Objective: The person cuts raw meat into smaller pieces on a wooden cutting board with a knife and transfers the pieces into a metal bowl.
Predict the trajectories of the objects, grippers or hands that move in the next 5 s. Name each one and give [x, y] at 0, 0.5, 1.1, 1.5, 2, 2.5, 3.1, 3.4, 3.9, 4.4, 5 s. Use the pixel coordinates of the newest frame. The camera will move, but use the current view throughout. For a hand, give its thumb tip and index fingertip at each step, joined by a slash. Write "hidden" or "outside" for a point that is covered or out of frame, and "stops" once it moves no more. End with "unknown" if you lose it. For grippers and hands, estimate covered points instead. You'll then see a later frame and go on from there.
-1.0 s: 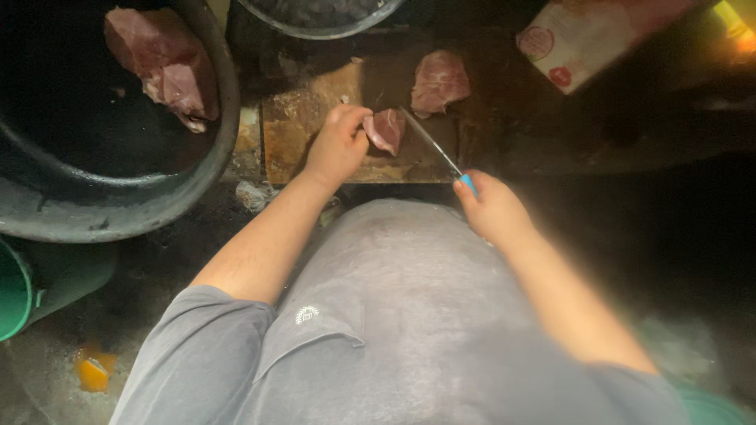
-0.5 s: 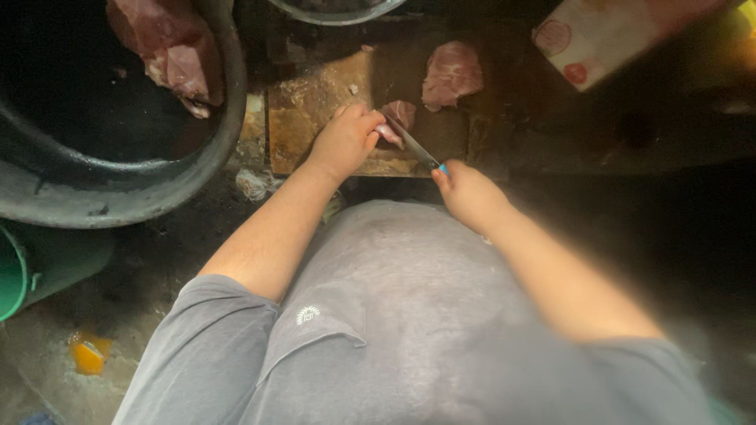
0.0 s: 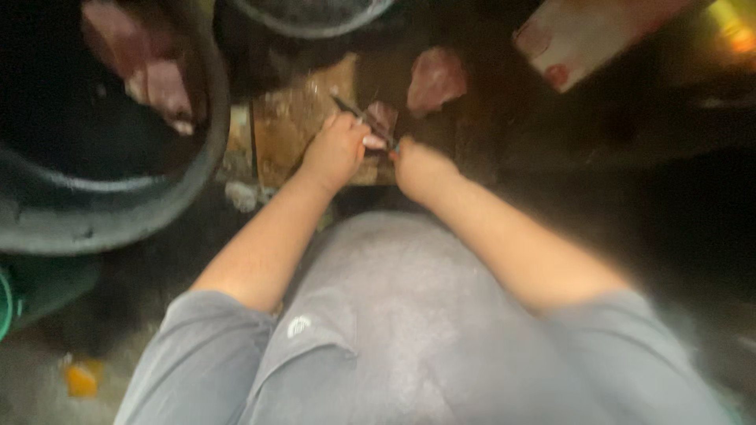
blue-handled knife: [376, 128] [432, 175] [431, 171] [426, 159] [439, 146] [423, 160] [394, 159] [373, 145] [403, 153] [382, 139] [408, 169]
thin strip of raw meat: [372, 139] [373, 154] [384, 158] [343, 133] [372, 120] [364, 128] [366, 125] stops
small triangular piece of raw meat: [383, 116] [403, 135] [403, 135] [403, 135] [409, 103] [406, 108] stops
left hand: [358, 145]/[367, 136] [353, 166]/[353, 153] [372, 160]/[368, 155] [344, 138]/[341, 141] [366, 126]/[366, 127] [338, 133]/[337, 128] [351, 138]/[349, 137] [352, 138]/[350, 139] [367, 139]/[355, 131] [365, 140]/[356, 130] [348, 130]/[345, 122]
right hand: [397, 156]/[409, 158] [448, 196]/[465, 197] [440, 187]/[456, 190] [443, 178]/[458, 178] [449, 170]/[461, 161] [439, 190]/[438, 158] [416, 186]/[406, 156] [388, 163]/[377, 136] [426, 184]/[416, 153] [399, 161]/[391, 133] [437, 198]/[424, 170]

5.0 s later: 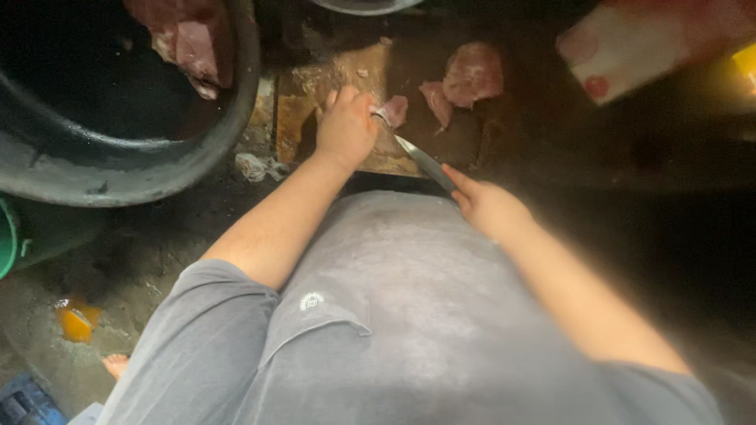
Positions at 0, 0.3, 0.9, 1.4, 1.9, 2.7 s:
blue-handled knife: [430, 166] [435, 153] [404, 122] [441, 142] [419, 125] [463, 177]
thin strip of raw meat: [391, 111] [393, 116] [393, 109] [397, 108] [391, 110] [377, 104]
left hand: [373, 119]/[371, 111] [396, 133]/[384, 117] [391, 127]/[385, 119] [402, 121]/[391, 106] [395, 120]/[390, 109] [389, 127]/[374, 93]
right hand: [455, 200]/[446, 170] [453, 183]/[447, 150] [419, 146]/[412, 117] [456, 178]/[452, 143] [431, 150]/[427, 122] [481, 206]/[476, 175]

